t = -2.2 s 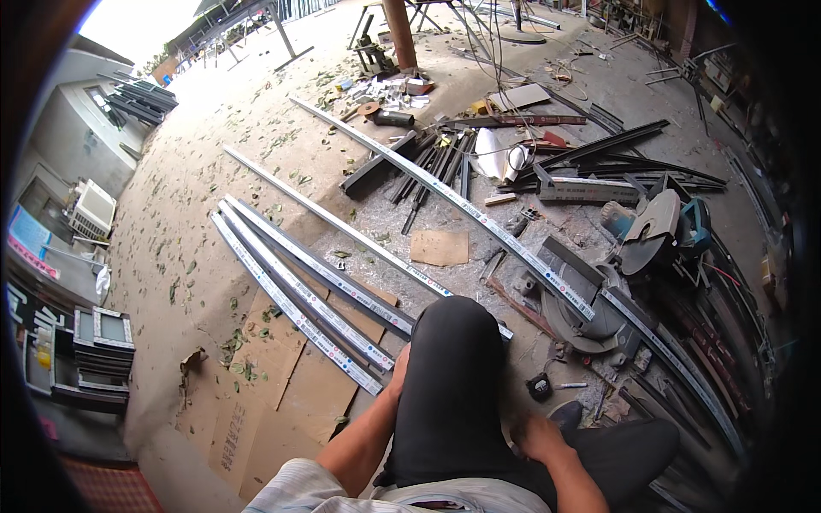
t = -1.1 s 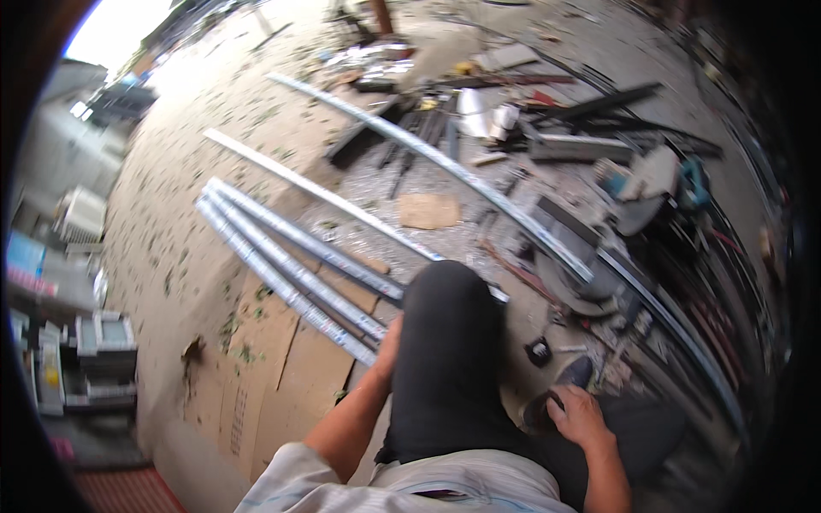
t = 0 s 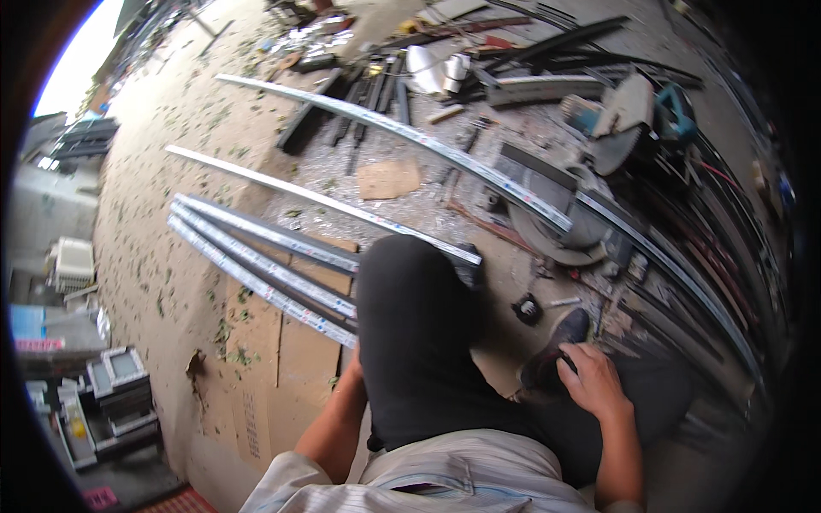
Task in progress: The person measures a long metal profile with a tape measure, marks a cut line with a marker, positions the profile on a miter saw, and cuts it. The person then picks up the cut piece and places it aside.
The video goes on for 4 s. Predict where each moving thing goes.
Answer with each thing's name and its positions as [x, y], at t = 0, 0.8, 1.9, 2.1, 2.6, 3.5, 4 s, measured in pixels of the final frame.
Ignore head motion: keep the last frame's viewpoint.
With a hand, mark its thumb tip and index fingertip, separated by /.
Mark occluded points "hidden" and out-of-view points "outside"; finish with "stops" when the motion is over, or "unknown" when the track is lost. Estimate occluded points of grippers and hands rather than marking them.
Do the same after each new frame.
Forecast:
shorter metal profile with white printed film: [400, 130] [407, 132] [353, 141] [350, 145] [359, 158] [336, 204] [332, 209]
left hand: [381, 313]/[401, 311] [572, 270]/[559, 248] [523, 196]/[507, 197] [416, 142]/[416, 150] [409, 170]/[412, 180] [372, 187]/[378, 191] [369, 194]/[372, 197]
right hand: [563, 365]/[565, 347] [564, 234]/[571, 212] [507, 260]/[512, 244] [505, 263]/[518, 253] [507, 274]/[518, 265] [487, 249]/[497, 238] [470, 249]/[486, 242]

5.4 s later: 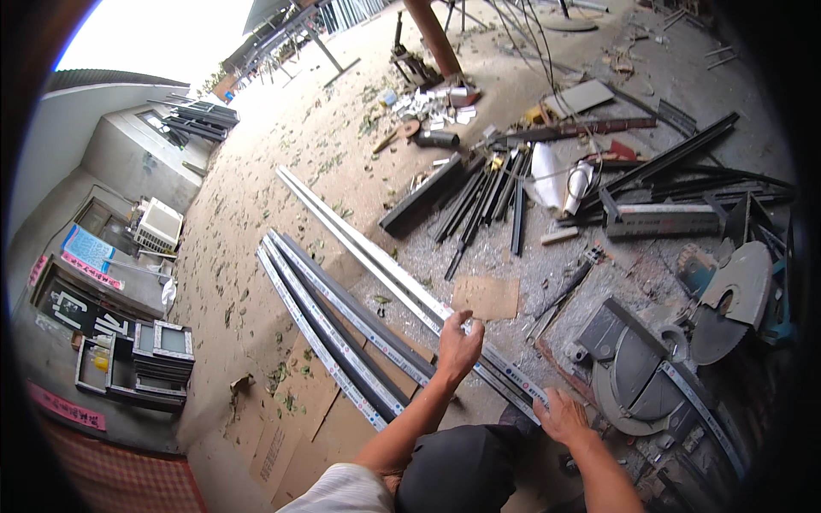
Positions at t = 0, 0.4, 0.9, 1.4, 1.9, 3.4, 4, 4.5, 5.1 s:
shorter metal profile with white printed film: [413, 287] [514, 339] stops
longer metal profile with white printed film: [712, 423] [712, 423] [712, 423] [712, 423] [712, 423] [712, 423] [731, 445] [732, 444] [720, 449]
left hand: [477, 322]/[467, 314] [504, 333]/[506, 318] outside outside outside [496, 292]/[506, 262] [577, 338]/[574, 348] [581, 348]/[575, 359] [607, 363]/[598, 379]
right hand: [537, 404]/[548, 399] [575, 435]/[580, 430] [501, 469]/[508, 453] [489, 478]/[514, 451] [491, 480]/[495, 472] [675, 430]/[667, 435] [709, 413]/[700, 422] [715, 415]/[709, 420] [705, 424]/[698, 428]

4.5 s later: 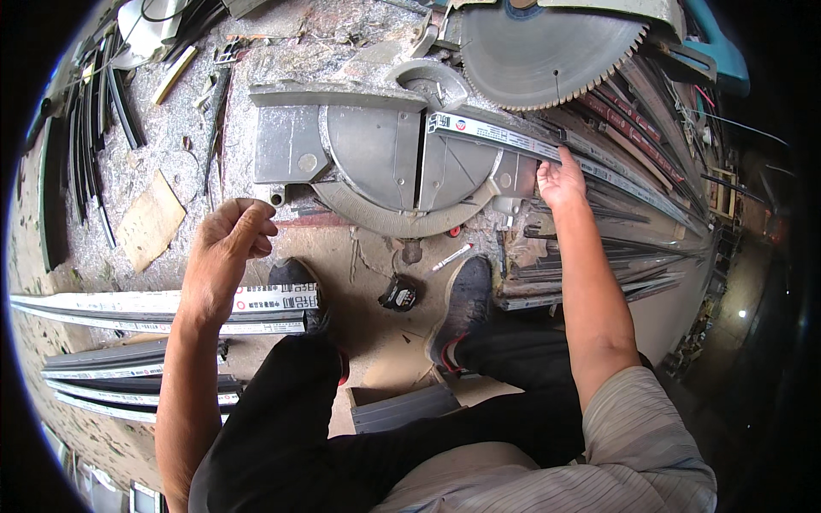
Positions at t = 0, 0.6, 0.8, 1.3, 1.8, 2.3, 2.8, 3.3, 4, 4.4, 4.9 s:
longer metal profile with white printed film: [616, 180] [611, 210] [589, 224] [534, 270] [523, 269] [524, 267] [524, 267] [700, 266] [624, 214] [673, 205] [161, 265]
left hand: [261, 204]/[273, 215] [317, 194]/[333, 209] [323, 191]/[351, 208] [334, 204]/[362, 211] [337, 214]/[364, 216] [341, 219]/[369, 216] [341, 219]/[365, 223] [311, 208]/[331, 198] [177, 187]/[194, 164] [117, 193]/[127, 180] [104, 202]/[124, 201]
right hand: [561, 144]/[554, 150] [558, 167]/[550, 173] [547, 183]/[538, 187] [547, 199]/[534, 204] [556, 202]/[542, 205] [558, 205]/[543, 206] [557, 204]/[541, 205] [533, 192]/[514, 205] [414, 155]/[387, 173] [567, 179]/[545, 178] [561, 182]/[543, 175]

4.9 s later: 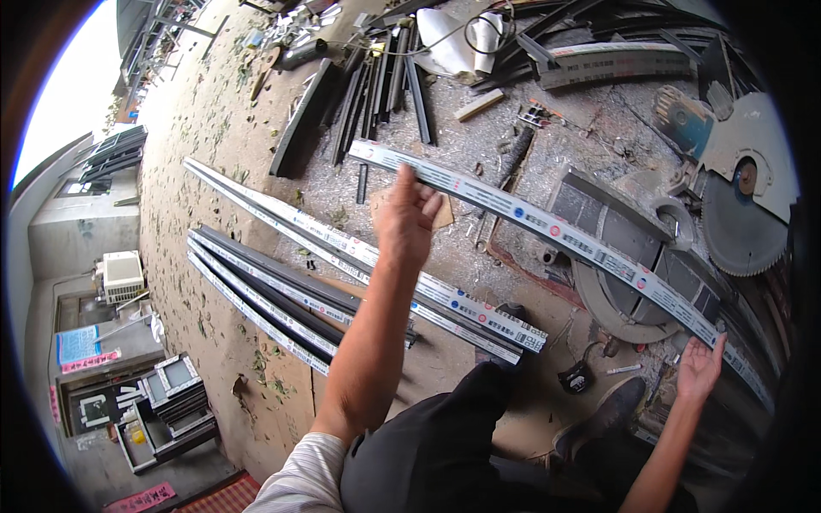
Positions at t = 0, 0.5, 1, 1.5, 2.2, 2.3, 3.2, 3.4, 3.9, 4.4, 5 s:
longer metal profile with white printed film: [629, 272] [568, 237] [535, 236] [485, 200] [469, 203] [469, 200] [566, 243] [556, 240] [556, 240] [469, 195] [469, 195]
black tape measure with green blade: [576, 378] [576, 378] [576, 378] [576, 378] [576, 378] [576, 378] [576, 378] [575, 376] [567, 378] [591, 373] [590, 347]
left hand: [408, 167]/[423, 177] [544, 217]/[553, 229] [364, 164]/[380, 169] [524, 208]/[535, 222] [433, 179]/[447, 190] [477, 193]/[486, 204] [429, 169]/[439, 175] [418, 163]/[426, 168] [420, 167]/[429, 174] [487, 230]/[488, 229] [578, 340]/[572, 330]
right hand: [723, 338]/[713, 328] [641, 266]/[619, 255] [719, 340]/[708, 327] [638, 265]/[613, 252] [675, 299]/[655, 292] [659, 285]/[638, 278] [611, 358]/[610, 359] [579, 377]/[592, 367] [557, 385]/[581, 356] [595, 369]/[590, 355] [573, 357]/[590, 325]

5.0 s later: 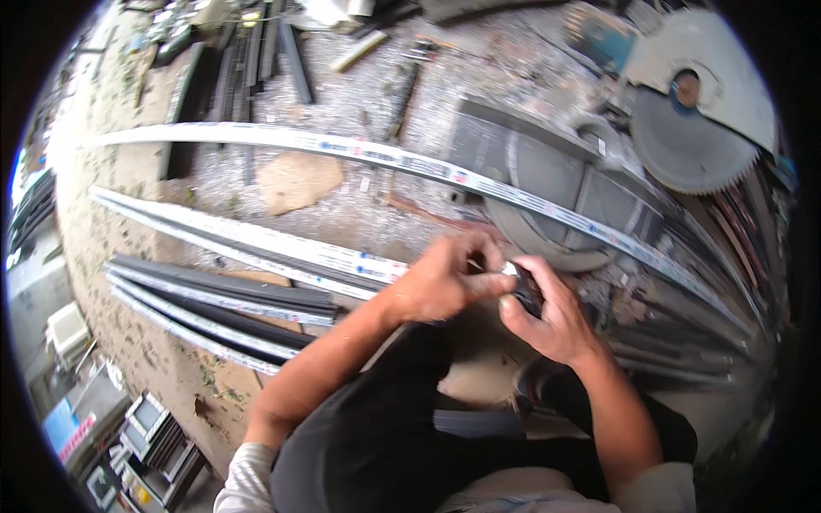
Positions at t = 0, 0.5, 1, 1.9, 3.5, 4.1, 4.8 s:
black tape measure with green blade: [523, 290] [616, 293] [634, 285] [662, 284] [644, 274] [633, 265] [650, 276]
left hand: [507, 283]/[498, 273] [315, 179]/[324, 175] [313, 160]/[350, 158] [239, 148]/[261, 153] [246, 137]/[273, 139] [248, 145]/[273, 143] [235, 144]/[255, 140]
right hand: [505, 305]/[518, 265] [612, 295]/[603, 274] [627, 282]/[625, 276] [656, 286]/[656, 279] [636, 275]/[638, 276] [627, 264]/[629, 263] [644, 276]/[646, 275]

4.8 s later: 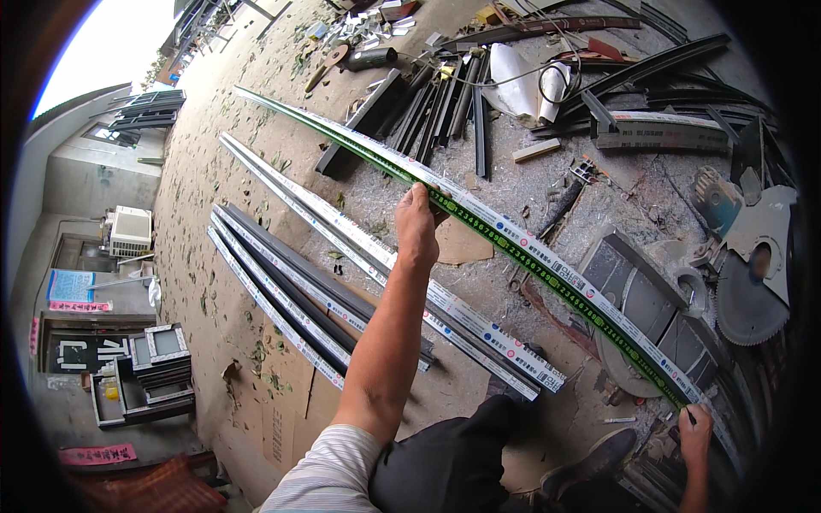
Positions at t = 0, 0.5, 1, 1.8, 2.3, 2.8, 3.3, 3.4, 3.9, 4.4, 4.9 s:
black tape measure with green blade: [690, 416] [688, 408] [682, 396] [673, 383] [672, 380] [667, 375] [666, 371] [665, 370] [681, 383] stops
left hand: [419, 183]/[435, 188] [421, 185]/[437, 189] [425, 187]/[441, 190] [424, 186]/[441, 190] [418, 189]/[429, 193] [473, 214]/[471, 209] [556, 287]/[572, 262] [555, 281]/[568, 262] [553, 278]/[566, 265] [554, 277]/[564, 264] [544, 269]/[554, 257]
right hand: [685, 415]/[687, 415] [682, 406]/[684, 406] [676, 395]/[678, 395] [666, 380]/[669, 380] [665, 377]/[667, 375] [661, 373]/[665, 372] [660, 370]/[661, 370] [660, 369]/[661, 369] [672, 384]/[679, 380] [679, 389]/[687, 390] [677, 385]/[685, 387]

